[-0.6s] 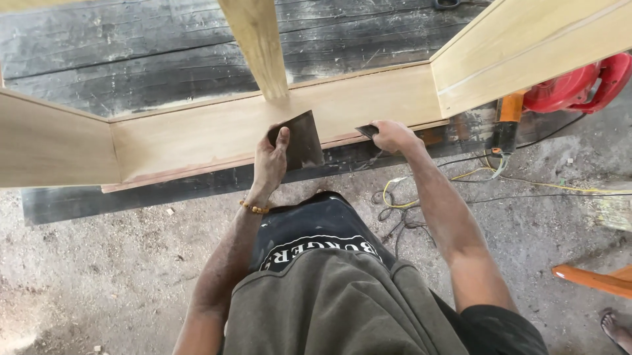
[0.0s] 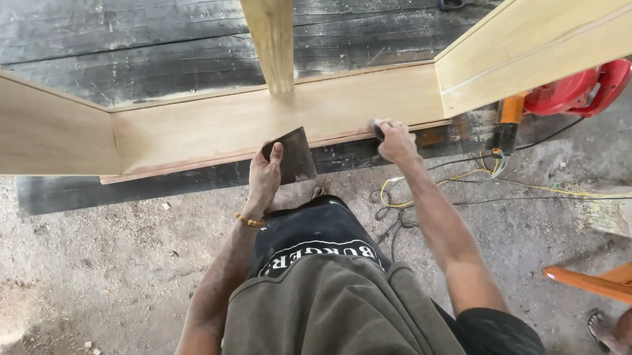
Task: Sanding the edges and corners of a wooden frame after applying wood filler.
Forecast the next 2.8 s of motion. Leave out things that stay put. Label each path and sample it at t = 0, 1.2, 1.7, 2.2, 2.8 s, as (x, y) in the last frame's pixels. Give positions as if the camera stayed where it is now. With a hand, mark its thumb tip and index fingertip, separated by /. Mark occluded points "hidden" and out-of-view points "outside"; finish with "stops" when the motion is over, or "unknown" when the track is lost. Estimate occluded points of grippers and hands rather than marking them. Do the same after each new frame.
wide dark metal scraper: (293, 157) (338, 158) (356, 160) (336, 146) (265, 213)
small dark putty scraper: (378, 130) (361, 174) (378, 170) (407, 128) (393, 137)
left hand: (279, 144)/(283, 143) (327, 143)/(332, 143) (357, 147)/(359, 140) (325, 135)/(326, 136) (250, 210)/(255, 211)
right hand: (384, 142)/(374, 122) (357, 180)/(359, 156) (387, 176)/(372, 157) (411, 135)/(405, 126) (409, 150)/(396, 137)

